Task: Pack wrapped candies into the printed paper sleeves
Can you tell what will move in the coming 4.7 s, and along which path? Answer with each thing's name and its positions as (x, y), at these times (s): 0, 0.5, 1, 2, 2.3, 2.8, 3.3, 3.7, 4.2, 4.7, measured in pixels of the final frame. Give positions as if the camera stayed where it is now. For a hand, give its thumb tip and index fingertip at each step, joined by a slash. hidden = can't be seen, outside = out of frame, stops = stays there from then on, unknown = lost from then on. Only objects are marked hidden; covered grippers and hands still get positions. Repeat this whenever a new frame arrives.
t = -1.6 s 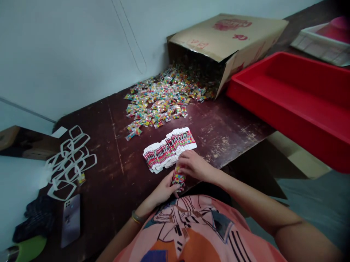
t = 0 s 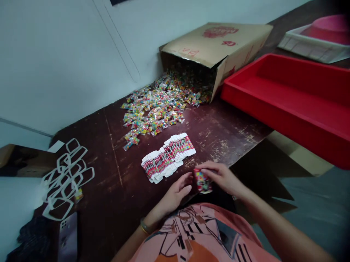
printed paper candy sleeve: (188, 144) (183, 143) (179, 192) (182, 204) (179, 206) (178, 206) (154, 199) (180, 178) (173, 177) (174, 185)
clear-wrapped colorful candy: hidden hidden hidden hidden hidden hidden (181, 122) (198, 141) (186, 156) hidden
left hand: (189, 187)/(191, 176) (182, 185)/(185, 181) (183, 189)/(184, 182) (181, 199)/(181, 195) (177, 197)/(180, 183) (178, 204)/(178, 183) (157, 204)/(154, 199) (181, 183)/(179, 176) (180, 187)/(175, 172) (183, 191)/(180, 180)
right hand: (203, 173)/(197, 172) (186, 147)/(184, 146) (182, 186)/(176, 180) (184, 193)/(183, 191) (177, 189)/(184, 202) (181, 199)/(173, 198) (185, 125)/(181, 121) (208, 140)/(204, 138) (188, 154)/(184, 152) (179, 174)/(173, 169)

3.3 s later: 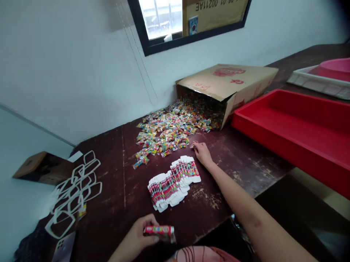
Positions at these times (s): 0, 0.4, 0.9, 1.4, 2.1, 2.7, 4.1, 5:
printed paper candy sleeve: (159, 232) (188, 212) (181, 209) (182, 220) (189, 231) (184, 231) hidden hidden
printed paper candy sleeve: (193, 170) (193, 170) (193, 170) (193, 170) (193, 170) (193, 170) (178, 208) (194, 231)
clear-wrapped colorful candy: (192, 146) (209, 169) (196, 185) hidden hidden hidden hidden hidden
clear-wrapped colorful candy: hidden (213, 163) (212, 171) stops
left hand: (162, 239)/(159, 231) (189, 217)/(187, 207) (187, 221)/(184, 201) (191, 228)/(188, 213) (188, 217)/(194, 219) (182, 213)/(192, 216) (181, 205)/(183, 200) (188, 214)/(194, 221)
right hand: (196, 149)/(192, 145) (220, 169)/(216, 166) (199, 184)/(194, 180) (188, 206)/(182, 199) (188, 221)/(185, 214) (185, 217)/(179, 213) (184, 216)/(180, 211) (195, 223)/(191, 201)

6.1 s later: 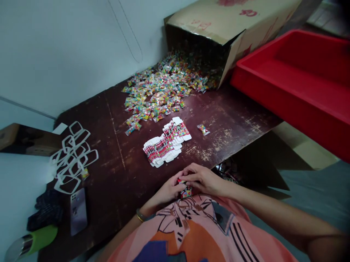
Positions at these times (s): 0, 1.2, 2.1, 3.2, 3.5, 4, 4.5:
printed paper candy sleeve: (185, 188) (176, 171) (174, 178) (170, 176) (168, 176) (189, 174) hidden
clear-wrapped colorful candy: (203, 130) (180, 163) (175, 166) hidden hidden hidden hidden
left hand: (188, 188)/(192, 172) (184, 176)/(180, 163) (179, 172)/(181, 168) (166, 166)/(179, 171) (172, 168)/(180, 168) (180, 172)/(184, 162) (172, 165)/(178, 162)
right hand: (187, 185)/(178, 183) (183, 163)/(183, 164) (177, 167)/(174, 159) (177, 165)/(176, 163) (173, 167)/(169, 169) (192, 165)/(186, 165) (183, 140)/(180, 139)

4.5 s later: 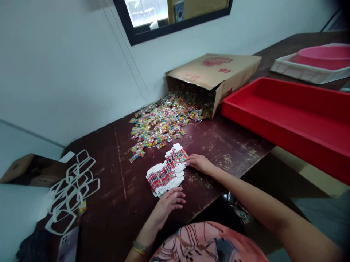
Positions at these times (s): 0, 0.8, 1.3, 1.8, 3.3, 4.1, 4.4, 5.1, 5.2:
printed paper candy sleeve: (184, 156) (179, 198) (189, 213) (192, 215) (176, 195) (176, 194) (184, 194) (184, 201) (182, 205)
clear-wrapped colorful candy: hidden hidden hidden hidden hidden (199, 199) (188, 186) hidden hidden
left hand: (177, 192)/(182, 190) (191, 210)/(190, 200) unknown
right hand: (186, 165)/(184, 165) (183, 207)/(183, 207) (191, 208)/(191, 210) (193, 215)/(186, 212) (197, 143)/(194, 138) (208, 218)/(201, 206) (191, 188)/(191, 187) (185, 199)/(181, 192) (184, 198)/(179, 196)

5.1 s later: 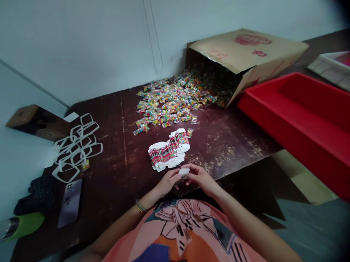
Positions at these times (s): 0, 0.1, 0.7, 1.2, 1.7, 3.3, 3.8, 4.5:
printed paper candy sleeve: (183, 178) (181, 180) (195, 180) hidden hidden hidden hidden hidden
printed paper candy sleeve: (183, 140) (183, 140) (183, 140) (181, 136) (172, 157) (185, 189) (184, 192) (179, 190)
left hand: (183, 175)/(188, 174) (183, 173)/(188, 172) (187, 182)/(192, 169) (182, 170)/(185, 167) (172, 162)/(175, 161) (185, 190)/(191, 190) (183, 191)/(192, 184) (181, 185)/(186, 181)
right hand: (185, 175)/(181, 170) (185, 175)/(179, 172) (202, 173)/(195, 170) (181, 141)/(179, 140) (178, 168)/(173, 167) (183, 190)/(180, 190) (182, 183)/(180, 186) (187, 156)/(184, 157)

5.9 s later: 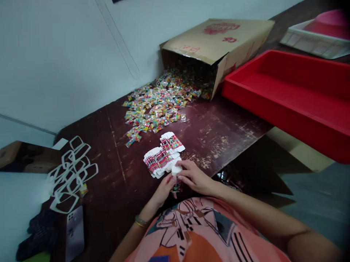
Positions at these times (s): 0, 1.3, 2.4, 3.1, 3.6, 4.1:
printed paper candy sleeve: (176, 143) (176, 143) (171, 176) (178, 186) (183, 193) (183, 194)
left hand: (176, 176)/(181, 176) (174, 172)/(179, 169) unknown
right hand: (180, 177)/(177, 179) (193, 153)/(188, 152) (171, 186)/(173, 183) unknown

